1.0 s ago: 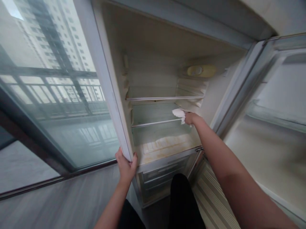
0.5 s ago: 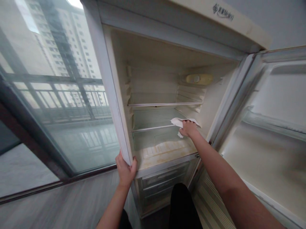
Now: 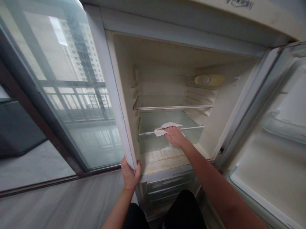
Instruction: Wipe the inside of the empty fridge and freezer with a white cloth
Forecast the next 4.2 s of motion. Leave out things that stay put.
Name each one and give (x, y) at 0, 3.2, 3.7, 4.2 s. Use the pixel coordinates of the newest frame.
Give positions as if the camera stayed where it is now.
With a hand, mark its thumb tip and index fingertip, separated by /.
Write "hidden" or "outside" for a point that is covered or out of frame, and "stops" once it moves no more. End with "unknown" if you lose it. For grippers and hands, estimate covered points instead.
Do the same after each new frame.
white cloth: (166, 129) (148, 132) (182, 124) (156, 133)
right hand: (165, 134)/(162, 130) (140, 128)/(140, 126) (177, 122)/(178, 119) (165, 123)/(156, 123)

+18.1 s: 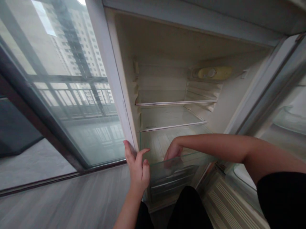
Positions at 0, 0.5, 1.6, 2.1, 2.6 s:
white cloth: (174, 163) (199, 153) hidden (182, 153) hidden
right hand: (167, 171)/(167, 172) (190, 162)/(192, 163) unknown

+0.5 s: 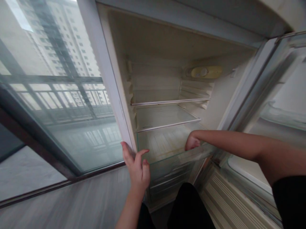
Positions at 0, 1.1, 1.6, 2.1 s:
white cloth: (195, 149) hidden (179, 151) hidden

